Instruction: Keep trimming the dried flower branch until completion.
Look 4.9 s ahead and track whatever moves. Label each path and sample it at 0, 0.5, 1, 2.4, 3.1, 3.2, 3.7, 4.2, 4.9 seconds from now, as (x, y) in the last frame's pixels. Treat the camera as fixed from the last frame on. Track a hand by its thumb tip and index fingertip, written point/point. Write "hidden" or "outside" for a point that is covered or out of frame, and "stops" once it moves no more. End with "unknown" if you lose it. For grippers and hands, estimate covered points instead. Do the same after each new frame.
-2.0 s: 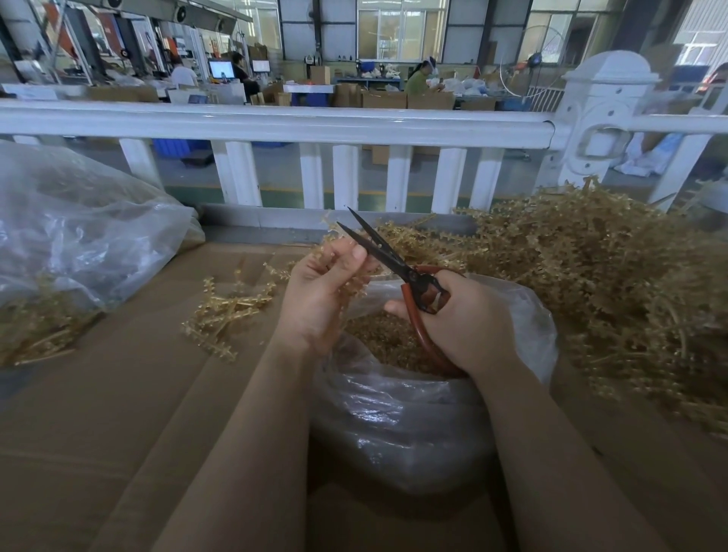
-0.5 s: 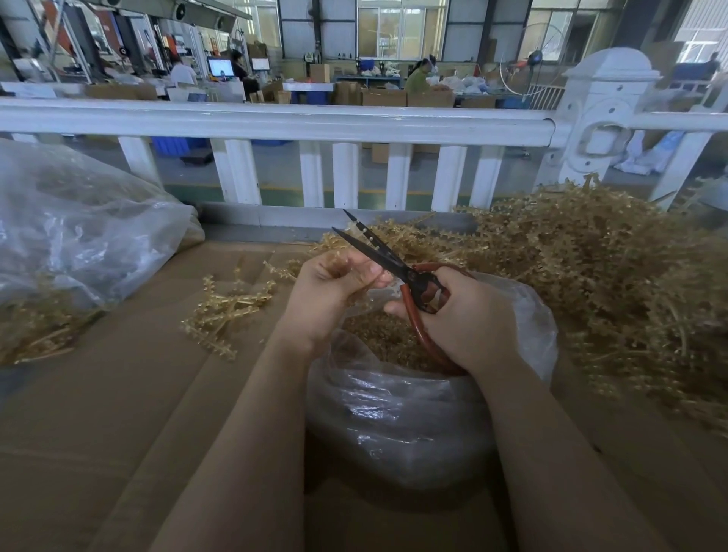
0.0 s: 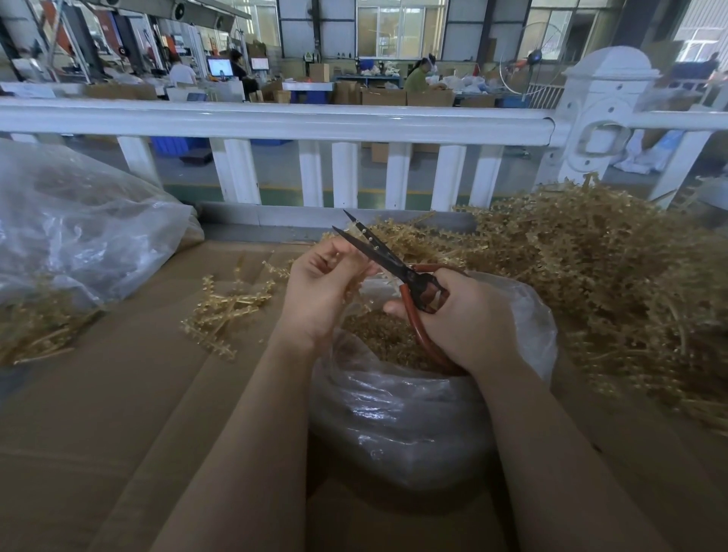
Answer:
red-handled scissors: (409, 275) (409, 276) (410, 278) (409, 276) (410, 275) (410, 275) (410, 275) (414, 271) (483, 240)
golden dried flower branch: (359, 279) (359, 278) (365, 290) (369, 296) (374, 296) (374, 297) (377, 297) (386, 295) (418, 260)
left hand: (364, 255)/(369, 258) (366, 253)/(371, 256) (371, 271)/(376, 266) (370, 262)/(377, 262) (368, 270)/(376, 271) (369, 272)/(376, 270) (368, 270)/(378, 267) (379, 266)/(383, 271) (404, 291)/(408, 287)
right hand: (382, 302)/(407, 285) (382, 302)/(405, 286) (387, 305)/(409, 283) (383, 304)/(408, 290) (384, 303)/(407, 290) (384, 306)/(407, 290) (383, 302)/(408, 294) (392, 293)/(409, 298) (441, 255)/(439, 264)

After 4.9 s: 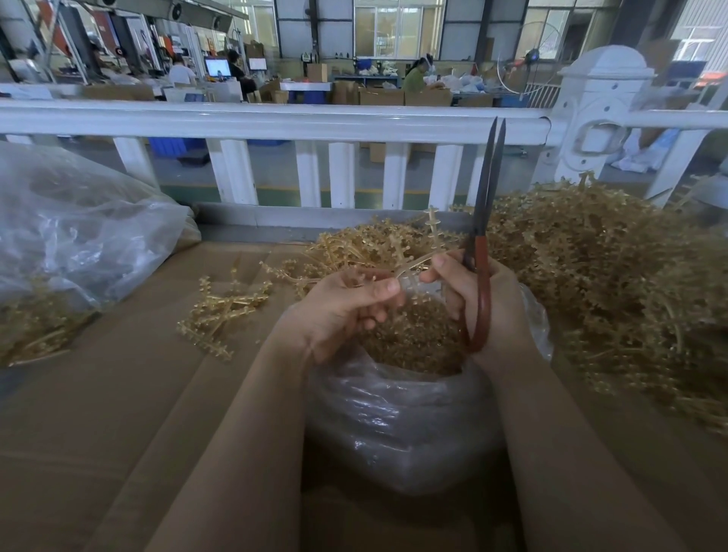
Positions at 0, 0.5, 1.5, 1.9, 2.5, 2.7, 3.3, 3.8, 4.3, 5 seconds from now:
red-handled scissors: (479, 239) (460, 242) (404, 272) stops
golden dried flower branch: (414, 259) (409, 259) (333, 224) (325, 226) (324, 225) (323, 224) (342, 228) (335, 235) (336, 234) (342, 238)
left hand: (401, 291)/(404, 287) (404, 292)/(393, 290) (354, 254)/(340, 244) (357, 257)/(344, 246) (353, 254)/(339, 245) (354, 255)/(338, 246) (360, 255)/(350, 249) (358, 263)/(344, 255) (360, 265)/(339, 244) (359, 255)/(356, 266)
right hand: (437, 254)/(435, 263) (422, 264)/(425, 274) (381, 297)/(406, 281) (380, 300)/(405, 283) (379, 296)/(403, 287) (379, 296)/(402, 283) (380, 296)/(404, 285) (381, 298)/(406, 277) (380, 295)/(408, 286) (382, 296)/(412, 287)

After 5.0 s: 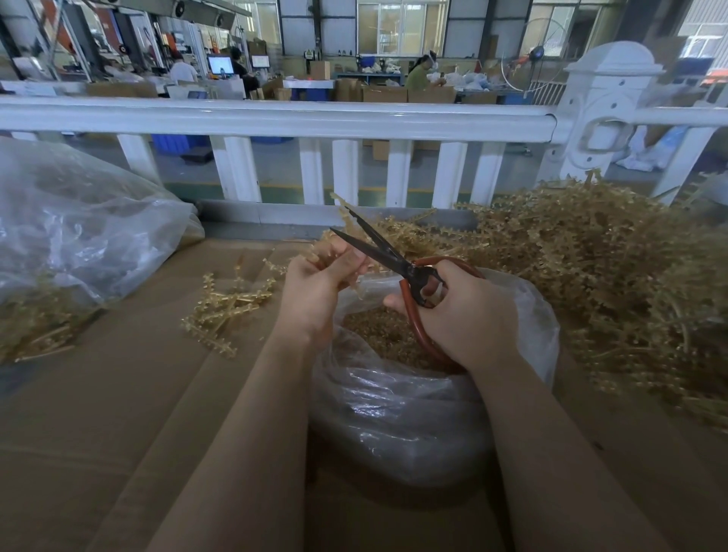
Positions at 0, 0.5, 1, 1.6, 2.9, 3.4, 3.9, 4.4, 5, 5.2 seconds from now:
red-handled scissors: (411, 271) (410, 271) (410, 271) (405, 287) (410, 269) stops
golden dried flower branch: (347, 234) (350, 232) (354, 232) (319, 237) (369, 259) (373, 265) (376, 262) (378, 262) (380, 248) (381, 245)
left hand: (363, 252)/(361, 263) (359, 253)/(361, 262) (358, 250)/(361, 258) (332, 252)/(336, 247) (359, 255)/(362, 267) (366, 255)/(368, 268) (370, 248)/(373, 261) (367, 254)/(374, 259) (359, 257)/(370, 255) (365, 257)/(377, 247)
right hand: (386, 293)/(417, 285) (387, 289)/(421, 292) (385, 291)/(417, 290) (386, 298)/(419, 315) (384, 292)/(412, 278) (388, 292)/(418, 288) (387, 290)/(415, 286) (387, 288)/(420, 290) (386, 294)/(413, 285) (390, 295)/(422, 291)

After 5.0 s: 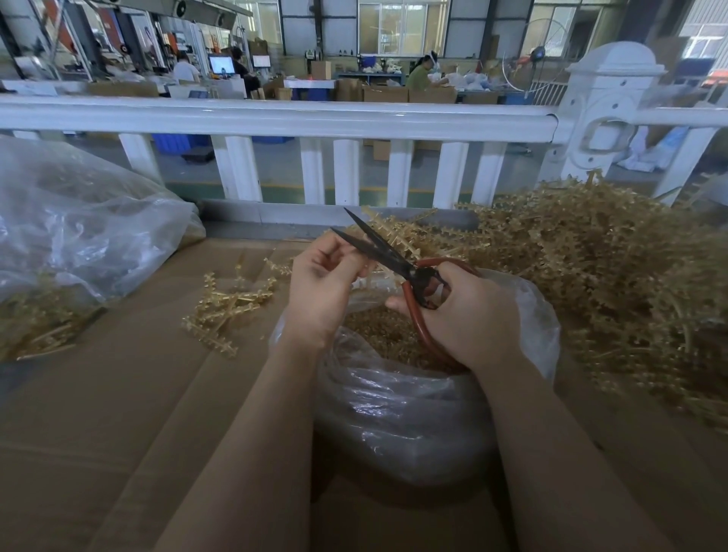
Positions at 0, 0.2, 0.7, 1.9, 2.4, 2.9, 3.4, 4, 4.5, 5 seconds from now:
red-handled scissors: (413, 272) (414, 272) (414, 274) (419, 258) (461, 239) (420, 258) (409, 271) stops
golden dried flower branch: (381, 248) (382, 245) (383, 243) (398, 269) (413, 268) (345, 221) (337, 214) (338, 212) (346, 228) (355, 232)
left hand: (360, 256)/(371, 254) (366, 257)/(378, 247) (367, 254)/(377, 250) (387, 261)/(392, 264) (426, 297)/(426, 295) (365, 247)/(370, 248) (354, 249)/(363, 238) (356, 247)/(363, 246) (365, 253)/(370, 256) (365, 259)/(372, 258)
right hand: (387, 294)/(413, 285) (391, 295)/(423, 291) (387, 292)/(412, 284) (395, 284)/(407, 295) (432, 259)/(434, 279) (394, 281)/(415, 283) (385, 296)/(413, 284) (383, 296)/(413, 295) (388, 292)/(414, 286) (388, 290)/(411, 279)

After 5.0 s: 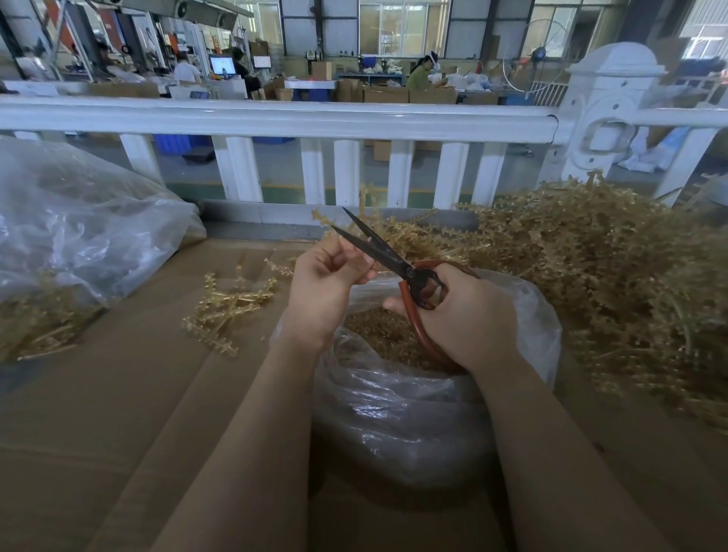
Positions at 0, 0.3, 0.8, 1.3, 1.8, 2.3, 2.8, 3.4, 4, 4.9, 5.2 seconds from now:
red-handled scissors: (411, 273) (412, 272) (410, 275) (423, 256) (419, 254) (412, 271) (411, 272) (410, 274) (413, 272) (409, 276) (410, 276)
golden dried flower branch: (355, 233) (356, 232) (353, 231) (399, 263) (394, 256) (371, 245) (367, 242) (366, 243) (376, 250) (378, 271) (379, 272)
left hand: (365, 260)/(371, 258) (367, 261)/(379, 257) (364, 260)/(371, 257) (397, 281)/(398, 275) (385, 261)/(388, 265) (356, 253)/(366, 264) (357, 248)/(369, 261) (356, 251)/(360, 249) (360, 253)/(362, 260) (361, 265)/(367, 270) (363, 263)/(366, 269)
right hand: (388, 291)/(410, 279) (388, 292)/(411, 279) (386, 295)/(408, 287) (399, 279)/(412, 289) (400, 275)/(413, 284) (387, 294)/(421, 286) (390, 288)/(423, 295) (388, 290)/(420, 298) (390, 291)/(421, 288) (387, 298)/(411, 289) (387, 299)/(415, 293)

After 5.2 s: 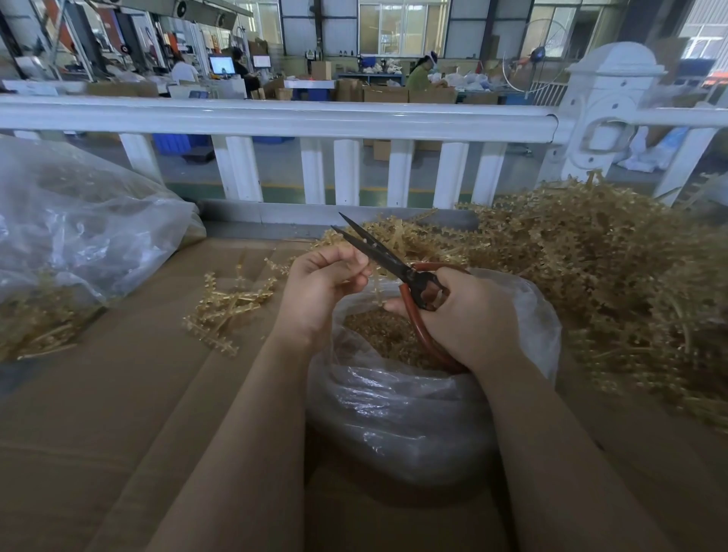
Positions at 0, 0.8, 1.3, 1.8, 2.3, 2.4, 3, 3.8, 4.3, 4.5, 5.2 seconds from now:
golden dried flower branch: (379, 271) (384, 269) (381, 271) (375, 276) (378, 281) (378, 280) (375, 277) (376, 271) (376, 270) (376, 270) (365, 264)
left hand: (363, 263)/(366, 268) (359, 253)/(374, 254) (363, 254)/(374, 261) (354, 247)/(370, 251) (363, 259)/(372, 246) (362, 258)/(371, 246) (365, 251)/(374, 247) (365, 252)/(377, 245) (367, 252)/(381, 247) (363, 248)/(380, 250) (343, 232)/(358, 251)
right hand: (387, 298)/(414, 292) (389, 291)/(415, 283) (389, 292)/(410, 284) (383, 298)/(413, 295) (387, 297)/(408, 291) (387, 298)/(408, 290) (391, 298)/(419, 305) (404, 289)/(421, 302) (396, 290)/(419, 303) (403, 285)/(434, 311) (403, 286)/(427, 311)

